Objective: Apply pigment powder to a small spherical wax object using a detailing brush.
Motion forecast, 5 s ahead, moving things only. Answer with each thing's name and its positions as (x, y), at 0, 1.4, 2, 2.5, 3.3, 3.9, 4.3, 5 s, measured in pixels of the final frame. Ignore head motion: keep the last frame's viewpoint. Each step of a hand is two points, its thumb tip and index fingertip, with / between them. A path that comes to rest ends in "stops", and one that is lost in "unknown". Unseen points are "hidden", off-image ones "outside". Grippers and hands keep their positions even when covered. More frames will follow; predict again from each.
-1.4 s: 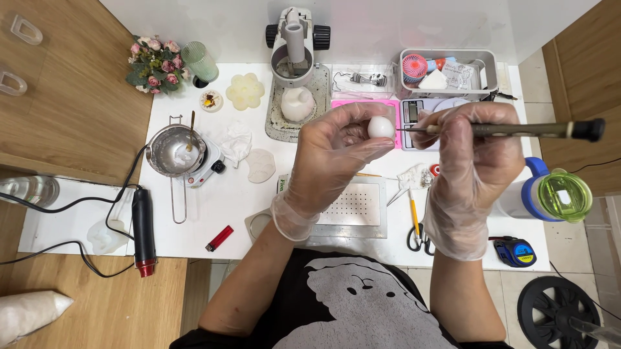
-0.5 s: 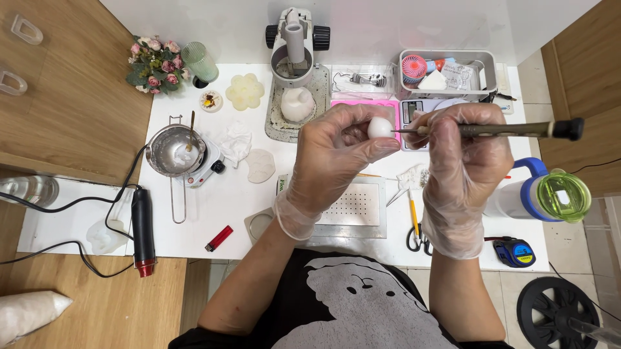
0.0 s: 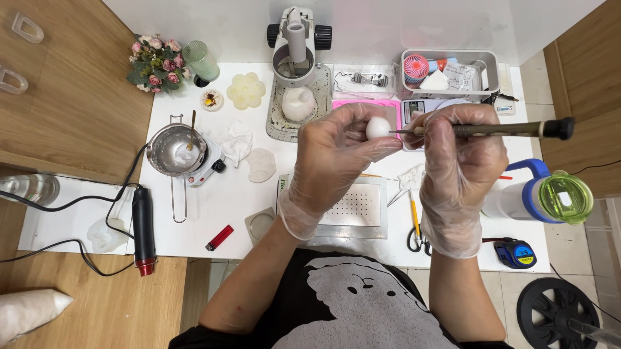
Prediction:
left hand: (395, 142)/(390, 117) (400, 150)/(396, 106) (402, 148)/(393, 111) (396, 145)/(389, 110) (400, 145)/(393, 104) (400, 147)/(394, 112) stops

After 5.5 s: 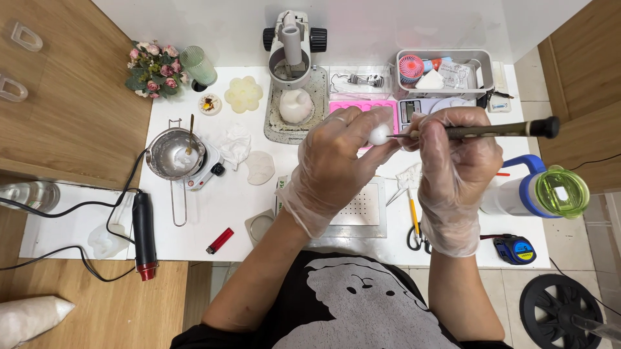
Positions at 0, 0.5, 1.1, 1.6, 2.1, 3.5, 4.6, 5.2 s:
small white wax ball: (378, 135) (376, 132) (377, 131) (377, 130) (377, 131) (338, 132) (351, 127) (357, 128)
olive-handled detailing tool with black cap: (474, 132) (467, 128) (473, 128) (477, 129) (477, 133) (428, 119) (442, 119) (442, 124)
left hand: (399, 144)/(387, 110) (398, 142)/(386, 106) (399, 142)/(388, 108) (396, 141)/(386, 105) (396, 142)/(388, 106) (355, 137)/(345, 104) (372, 133)/(356, 98) (375, 137)/(362, 104)
right hand: (436, 124)/(434, 126) (426, 123)/(424, 126) (434, 122)/(433, 125) (435, 122)/(434, 124) (436, 126)/(434, 127) (389, 116)/(392, 119) (401, 115)/(402, 118) (400, 122)/(402, 124)

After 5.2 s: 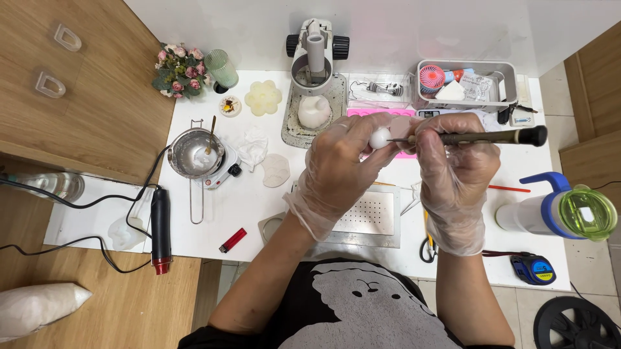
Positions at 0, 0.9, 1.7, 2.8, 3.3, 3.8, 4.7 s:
olive-handled detailing tool with black cap: (468, 138) (475, 137) (474, 138) (459, 143) (457, 152) (481, 141) (464, 151)
left hand: (397, 147)/(387, 115) (395, 148)/(382, 125) (393, 145)/(384, 119) (396, 149)/(387, 118) (390, 152)/(381, 130) (399, 148)/(392, 118) (393, 147)/(391, 111)
right hand: (424, 134)/(426, 136) (434, 131)/(432, 134) (434, 134)/(433, 135) (413, 139)/(414, 140) (411, 145)/(416, 144) (447, 134)/(445, 138) (419, 143)/(425, 144)

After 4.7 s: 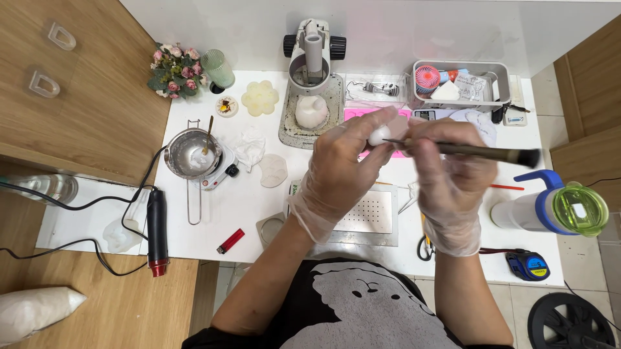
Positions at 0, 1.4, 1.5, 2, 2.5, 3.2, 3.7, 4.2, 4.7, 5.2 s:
olive-handled detailing tool with black cap: (462, 149) (480, 147) (479, 144) (486, 134) (488, 132) (507, 133) (471, 137) (466, 139) (476, 132) (482, 138)
left hand: (393, 146)/(391, 110) (398, 156)/(419, 110) (399, 155)/(415, 109) (384, 156)/(411, 100) (386, 153)/(414, 99) (362, 122)/(393, 103) (362, 119)/(386, 107) (363, 123)/(389, 113) (363, 121)/(390, 106) (363, 121)/(391, 104)
right hand: (418, 142)/(424, 143) (434, 143)/(432, 137) (434, 141)/(431, 138) (443, 135)/(435, 135) (448, 133)/(440, 135) (474, 126)/(465, 131) (423, 130)/(426, 131) (417, 131)/(421, 127) (431, 126)/(433, 130) (430, 129)/(433, 127)

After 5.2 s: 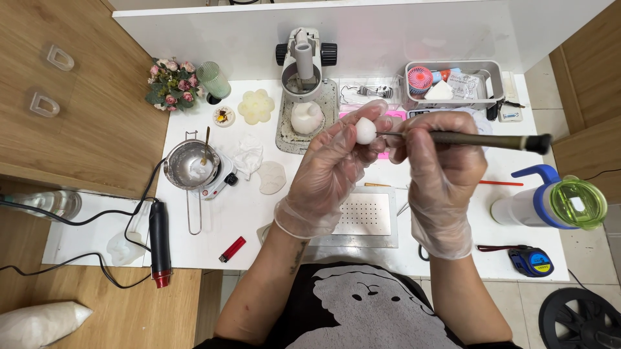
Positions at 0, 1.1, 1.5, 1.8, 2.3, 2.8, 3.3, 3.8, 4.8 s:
small white wax ball: (366, 131) (368, 134) (367, 135) (367, 136) (363, 128) (362, 129) (362, 129) (360, 128) (351, 128)
olive-handled detailing tool with black cap: (464, 139) (458, 135) (461, 133) (456, 133) (468, 134) (452, 138) (464, 128) (453, 135) (498, 136)
left hand: (348, 127)/(377, 109) (349, 128)/(378, 118) (352, 131)/(377, 116) (353, 133)/(377, 115) (346, 125)/(370, 112) (349, 127)/(366, 115) (345, 124)/(369, 109) (341, 123)/(367, 112) (333, 126)/(356, 108)
right hand: (413, 132)/(416, 129) (408, 131)/(409, 133) (415, 127)/(417, 131) (405, 131)/(410, 134) (422, 127)/(424, 132) (399, 133)/(405, 134) (419, 126)/(419, 128) (401, 131)/(404, 131) (469, 125)/(463, 132)

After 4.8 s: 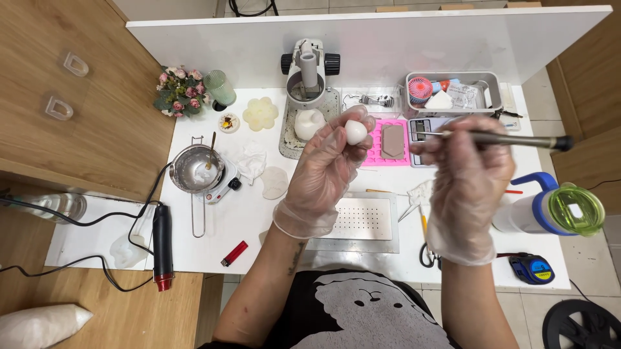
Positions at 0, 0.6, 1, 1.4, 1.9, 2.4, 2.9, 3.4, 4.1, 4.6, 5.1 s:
small white wax ball: (355, 132) (357, 167) (337, 181) (325, 180) (313, 183) (309, 184) (306, 183) (305, 182) (306, 185) (307, 184) (312, 189)
olive-handled detailing tool with black cap: (495, 139) (441, 194) (420, 220) (393, 229) (383, 233) (372, 229) (379, 226) (376, 231) (378, 231) (365, 236) (384, 232)
left hand: (338, 129)/(360, 112) (342, 165)/(356, 153) (323, 177)/(339, 165) (309, 174)/(327, 162) (296, 179)/(328, 165) (296, 180)/(320, 167) (287, 177)/(323, 162) (287, 176)/(320, 166) (288, 178)/(322, 170) (290, 175)/(323, 167) (293, 187)/(327, 163)
right hand: (467, 128)/(462, 135) (391, 180)/(397, 174) (369, 198)/(374, 198) (350, 203)/(361, 200) (345, 210)/(350, 208) (332, 207)/(341, 206) (344, 207)/(351, 204) (335, 208)/(343, 206) (341, 207)/(349, 208) (327, 210)/(339, 204) (346, 210)/(352, 209)

